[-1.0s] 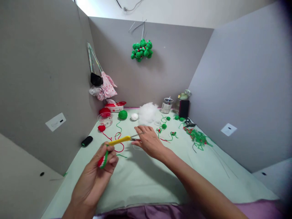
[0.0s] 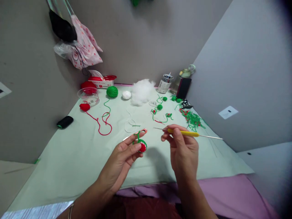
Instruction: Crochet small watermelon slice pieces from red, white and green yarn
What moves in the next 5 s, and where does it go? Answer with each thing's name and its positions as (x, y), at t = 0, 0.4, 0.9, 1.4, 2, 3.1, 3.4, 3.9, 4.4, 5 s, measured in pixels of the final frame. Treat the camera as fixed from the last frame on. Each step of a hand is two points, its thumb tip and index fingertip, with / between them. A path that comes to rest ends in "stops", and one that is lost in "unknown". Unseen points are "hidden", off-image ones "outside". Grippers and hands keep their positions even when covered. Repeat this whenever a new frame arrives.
yellow-handled crochet hook: (185, 133) (179, 154) (159, 176) (172, 150) (171, 149) (171, 144) (177, 140) (177, 146) (174, 156) (173, 150)
crocheted watermelon slice piece: (142, 146) (140, 143) (142, 145) (147, 144) (147, 148) (147, 147) (147, 152) (149, 149) (154, 155) (154, 145)
left hand: (143, 143)/(144, 133) (140, 139)/(141, 133) (142, 138)/(139, 132) (144, 142)/(144, 132) (147, 151)/(147, 140) (151, 151)/(142, 126) (147, 156)/(152, 141) (152, 151)/(153, 148) (156, 151)/(151, 159) (133, 132)/(133, 136)
right hand: (173, 129)/(166, 129) (160, 149)/(153, 149) (147, 161)/(140, 152) (158, 146)/(154, 144) (158, 148)/(152, 147) (163, 141)/(157, 142) (171, 136)/(167, 143) (164, 144)/(157, 144) (159, 143)/(155, 141) (156, 145)/(160, 143)

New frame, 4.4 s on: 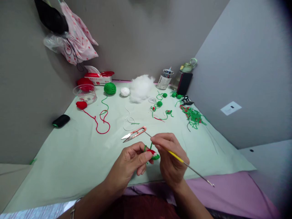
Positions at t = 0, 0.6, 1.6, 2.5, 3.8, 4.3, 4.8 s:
yellow-handled crochet hook: (174, 156) (172, 149) (170, 145) (171, 137) (168, 147) (171, 154) (180, 157)
crocheted watermelon slice piece: (152, 155) (152, 144) (154, 152) (153, 140) (146, 142) (147, 143) (153, 145)
left hand: (154, 150)/(149, 159) (130, 130)/(130, 135) (142, 133)/(138, 137) (133, 132)/(137, 127) (144, 139)/(146, 138) (140, 133)/(136, 136) (96, 112)/(120, 133)
right hand: (158, 142)/(153, 141) (155, 144)/(159, 142) (159, 148)/(162, 148) (157, 136)/(157, 136) (149, 141)/(147, 139) (150, 143)/(152, 143) (155, 147)/(158, 148)

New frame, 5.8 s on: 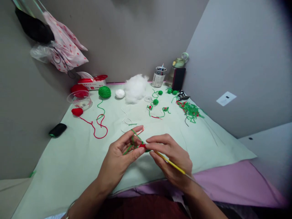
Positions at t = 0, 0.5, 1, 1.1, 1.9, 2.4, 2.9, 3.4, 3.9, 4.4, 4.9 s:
yellow-handled crochet hook: (170, 162) (166, 189) (171, 183) (173, 181) (176, 165) (160, 184) (177, 178) (183, 163) (187, 169) (181, 155) (176, 146)
crocheted watermelon slice piece: (143, 147) (140, 146) (139, 143) (139, 143) (141, 144) (145, 148) (137, 146) (138, 147) (143, 147) stops
left hand: (146, 146)/(142, 127) (143, 145)/(140, 128) (134, 147)/(133, 129) (134, 147)/(136, 131) (138, 146)/(136, 129) (145, 148)/(141, 129) (141, 146)/(142, 128) (142, 147)/(146, 134) (147, 147)/(145, 130) (146, 149)/(145, 130) (146, 149)/(144, 132)
right hand: (151, 150)/(143, 146) (151, 163)/(142, 156) (153, 165)/(142, 163) (154, 162)/(144, 161) (156, 159)/(147, 154) (149, 159)/(139, 153) (157, 161)/(144, 156) (162, 157)/(154, 156) (162, 159)/(154, 157) (161, 151)/(156, 151) (164, 144)/(159, 146)

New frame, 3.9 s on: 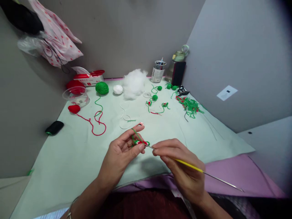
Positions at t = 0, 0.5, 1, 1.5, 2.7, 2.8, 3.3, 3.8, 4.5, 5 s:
yellow-handled crochet hook: (187, 164) (181, 150) (176, 141) (177, 140) (171, 134) (167, 136) (179, 134) (189, 162) (188, 152) (178, 142)
crocheted watermelon slice piece: (142, 143) (140, 144) (141, 145) (143, 146) (153, 164) (154, 171) (151, 149) (149, 143) (155, 149) (151, 147)
left hand: (146, 143)/(144, 126) (145, 145)/(144, 126) (145, 145)/(143, 128) (147, 146)/(148, 133) (153, 162)/(149, 160) (154, 171)/(150, 167) (149, 151)/(148, 155) (147, 144)/(145, 146) (155, 145)/(154, 136) (150, 142)/(144, 123)
right hand: (162, 155)/(153, 154) (161, 147)/(155, 147) (163, 140)/(158, 142) (164, 138)/(158, 141) (161, 137)/(158, 147) (158, 142)/(157, 152) (164, 135)/(162, 144) (164, 150)/(163, 150) (162, 142)/(160, 141) (163, 141)/(158, 137)

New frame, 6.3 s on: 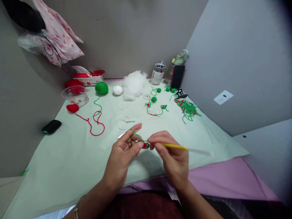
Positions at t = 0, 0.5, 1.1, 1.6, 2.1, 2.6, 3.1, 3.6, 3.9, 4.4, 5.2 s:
yellow-handled crochet hook: (173, 146) (174, 141) (164, 165) (163, 164) (177, 142) (172, 159) (161, 170) (180, 138) (173, 109) (143, 115) (149, 109)
crocheted watermelon slice piece: (145, 145) (143, 149) (144, 150) (140, 145) (146, 154) (145, 151) (139, 144) (144, 154) (141, 138) (132, 128) (127, 125)
left hand: (145, 140)/(141, 124) (143, 143)/(145, 130) (146, 140)/(147, 129) (148, 142)/(142, 124) (148, 147)/(148, 131) (147, 140)/(147, 131) (148, 142)/(145, 127) (146, 145)/(150, 134) (144, 130)/(140, 127) (134, 118)/(134, 122) (128, 113)/(136, 120)
right hand: (154, 144)/(147, 142) (160, 141)/(153, 141) (149, 150)/(141, 143) (149, 147)/(142, 144) (161, 142)/(156, 142) (153, 147)/(145, 143) (151, 150)/(141, 144) (164, 141)/(159, 143) (161, 105)/(155, 104) (134, 123)/(139, 125) (138, 110)/(142, 117)

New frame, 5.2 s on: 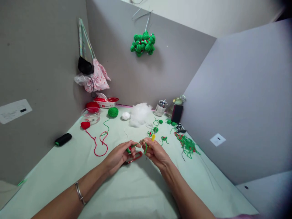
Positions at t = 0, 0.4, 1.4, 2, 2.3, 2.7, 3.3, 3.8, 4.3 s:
yellow-handled crochet hook: (152, 139) (157, 137) (174, 130) (150, 122) (146, 123) (158, 119) (144, 147) (140, 155) (146, 144)
crocheted watermelon slice piece: (130, 150) (133, 149) (161, 139) stops
left hand: (135, 140)/(140, 147) (140, 150)/(137, 148) (131, 139)/(129, 142) (132, 141)/(130, 144) (132, 141)/(131, 144) (133, 142)/(131, 145) (135, 142)/(134, 146) (135, 143)/(133, 146) (137, 145)/(134, 150)
right hand: (144, 138)/(145, 145) (147, 136)/(147, 140) (165, 129)/(164, 131) (148, 124)/(150, 121) (146, 125)/(147, 122) (148, 119)/(149, 118) (136, 146)/(133, 146) (138, 147)/(132, 148) (135, 148)/(132, 144)

